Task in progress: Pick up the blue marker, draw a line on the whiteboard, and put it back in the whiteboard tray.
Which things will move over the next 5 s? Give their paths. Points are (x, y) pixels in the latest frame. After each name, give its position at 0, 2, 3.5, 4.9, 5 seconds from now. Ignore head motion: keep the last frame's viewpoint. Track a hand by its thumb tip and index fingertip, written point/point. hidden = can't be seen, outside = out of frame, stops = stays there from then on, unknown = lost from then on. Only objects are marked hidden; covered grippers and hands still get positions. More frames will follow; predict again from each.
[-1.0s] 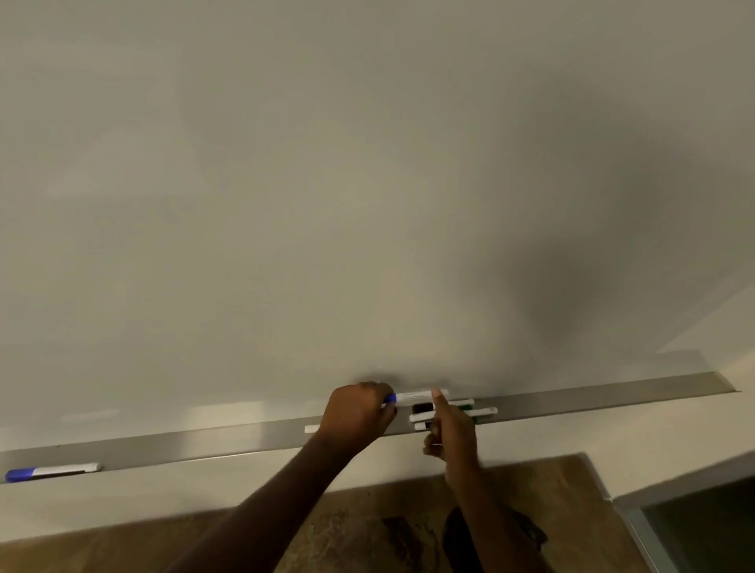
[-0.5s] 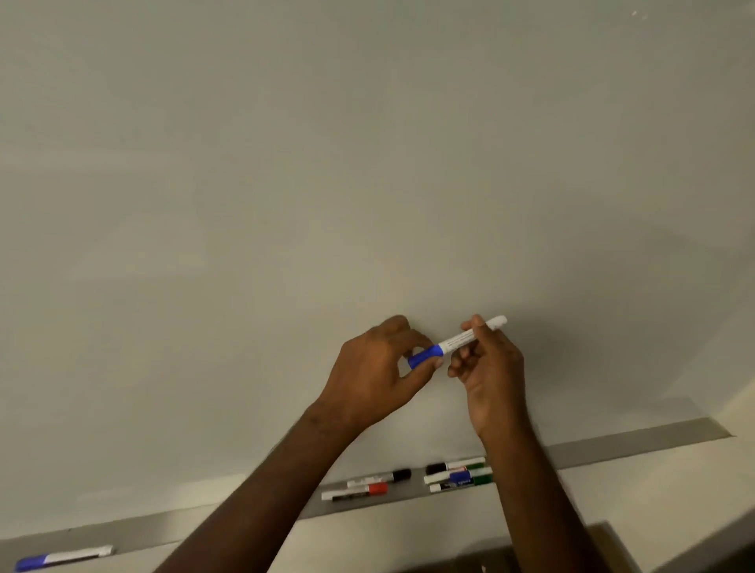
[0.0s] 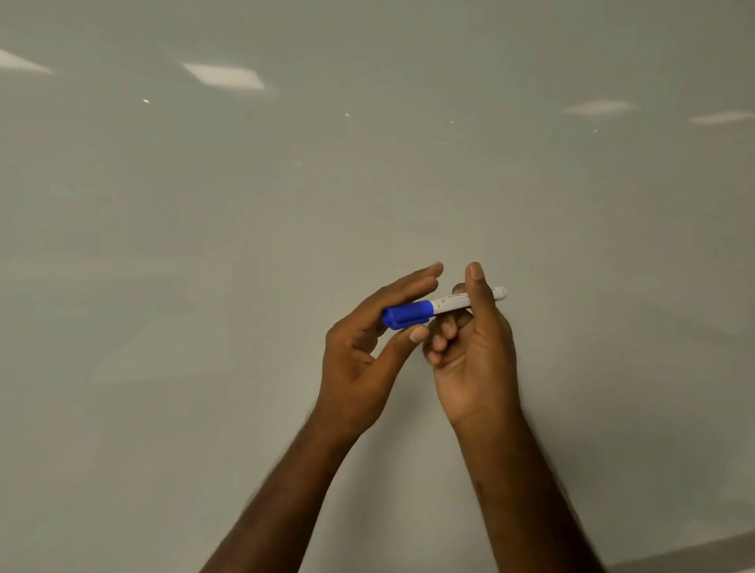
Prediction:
blue Camlin marker: (445, 305) (581, 8) outside outside outside
left hand: (417, 319)/(420, 282) (311, 79)/(327, 82) outside outside outside
right hand: (476, 269)/(449, 298) outside outside outside outside

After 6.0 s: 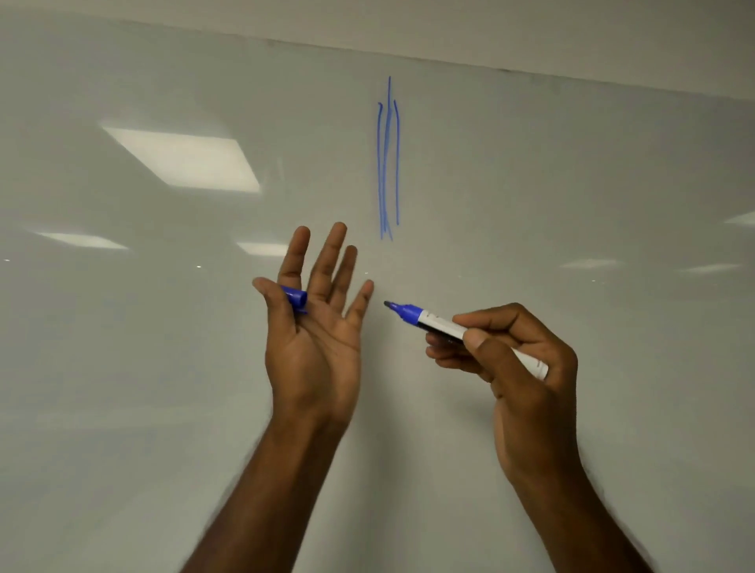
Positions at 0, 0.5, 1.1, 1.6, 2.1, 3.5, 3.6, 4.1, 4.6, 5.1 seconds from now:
blue Camlin marker: (467, 338) (428, 362) (408, 362) (375, 384) (369, 392) (94, 504) (73, 527) outside outside outside
left hand: (271, 270)/(322, 228) (305, 314)/(352, 267) (319, 317)/(390, 320) (316, 328)/(389, 357) (298, 333)/(364, 382) outside outside outside outside outside
right hand: (469, 333)/(458, 325) (439, 350)/(417, 349) (416, 343)/(397, 367) (396, 376)/(360, 379) (380, 385)/(349, 391) (44, 563)/(62, 525) outside/(40, 556) outside outside outside

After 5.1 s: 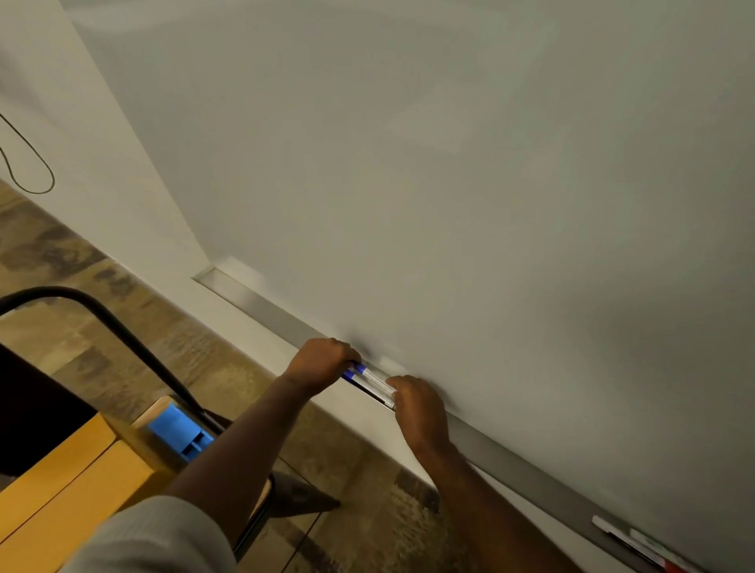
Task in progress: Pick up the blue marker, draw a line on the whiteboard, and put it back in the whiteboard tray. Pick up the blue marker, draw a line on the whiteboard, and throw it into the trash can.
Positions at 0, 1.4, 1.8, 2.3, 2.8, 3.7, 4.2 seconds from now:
left hand: (351, 360)/(360, 358) (365, 378)/(370, 363) (403, 400)/(387, 378) (495, 465)/(469, 431) (663, 572)/(615, 514) outside outside
right hand: (397, 394)/(389, 378) (399, 410)/(393, 385) (413, 419)/(421, 394) (500, 469)/(511, 436) outside/(689, 553) outside outside

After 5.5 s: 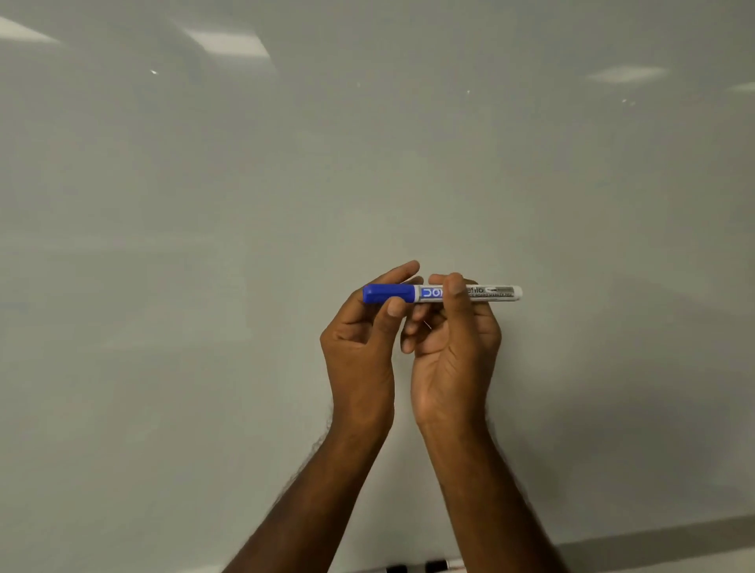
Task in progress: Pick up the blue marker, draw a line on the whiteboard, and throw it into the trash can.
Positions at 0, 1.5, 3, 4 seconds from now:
blue marker with white and silver barrel: (442, 293) (408, 237) outside outside
left hand: (401, 288)/(403, 271) (222, 231)/(250, 212) outside outside
right hand: (449, 279)/(426, 286) (400, 214)/(359, 210) outside outside

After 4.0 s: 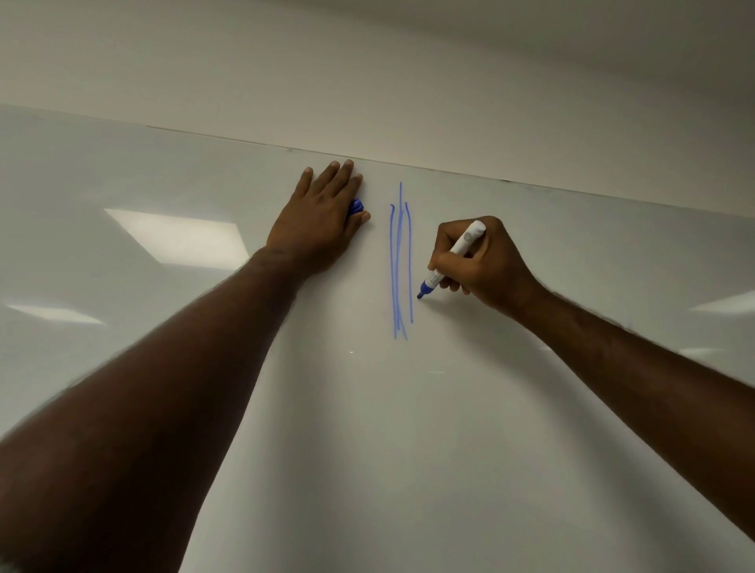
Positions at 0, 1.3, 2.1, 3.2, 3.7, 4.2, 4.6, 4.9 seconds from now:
blue marker with white and silver barrel: (453, 258) (505, 192) (542, 433) (425, 541) (456, 527) (526, 552) outside outside
left hand: (364, 209)/(355, 170) (357, 201)/(349, 187) (227, 474)/(261, 475) outside/(364, 569) outside/(404, 565) outside/(488, 569) outside outside
right hand: (441, 260)/(441, 270) (485, 193)/(478, 195) (549, 463)/(531, 427) outside (472, 561)/(448, 560) outside outside outside

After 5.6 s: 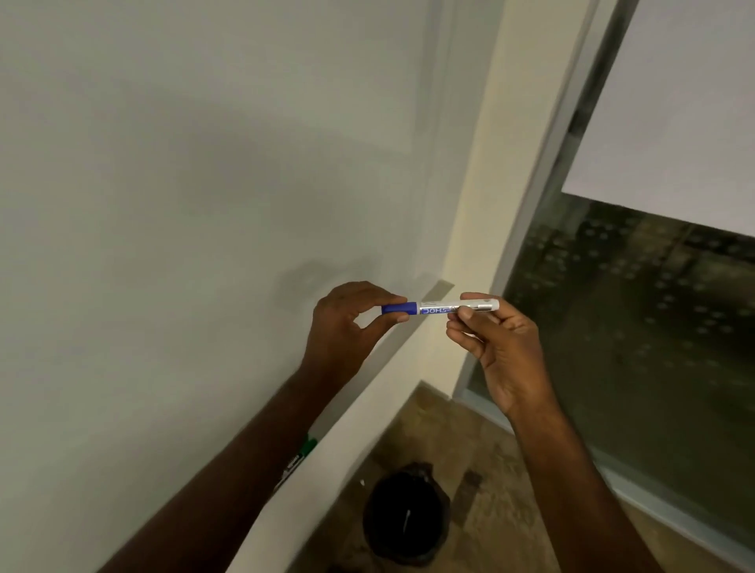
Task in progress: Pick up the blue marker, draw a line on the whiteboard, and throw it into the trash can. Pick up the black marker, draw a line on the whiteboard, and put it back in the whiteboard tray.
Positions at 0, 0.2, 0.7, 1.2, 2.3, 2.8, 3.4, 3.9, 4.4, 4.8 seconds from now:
blue marker with white and silver barrel: (440, 307) (438, 331) (430, 402) (424, 466) (404, 512) (404, 512) hidden hidden hidden hidden
black marker: hidden hidden (277, 453) (277, 453) (277, 453) (277, 453) (277, 453) (277, 451) (254, 435) (182, 409)
left hand: (402, 311)/(399, 299) (408, 330)/(407, 316) (409, 390)/(409, 375) (410, 427)/(409, 424) (395, 448)/(369, 415) (356, 453)/(322, 414) (240, 500)/(240, 485) (243, 482)/(246, 470) (201, 485)/(210, 463) (108, 467)/(78, 446)
right hand: (464, 312)/(461, 297) (466, 332)/(468, 321) (457, 390)/(456, 381) (445, 439)/(446, 432) (416, 427)/(430, 408) (344, 419)/(349, 388) (294, 435)/(295, 428) (301, 431)/(297, 421) (279, 412)/(280, 405) (221, 367)/(222, 381)

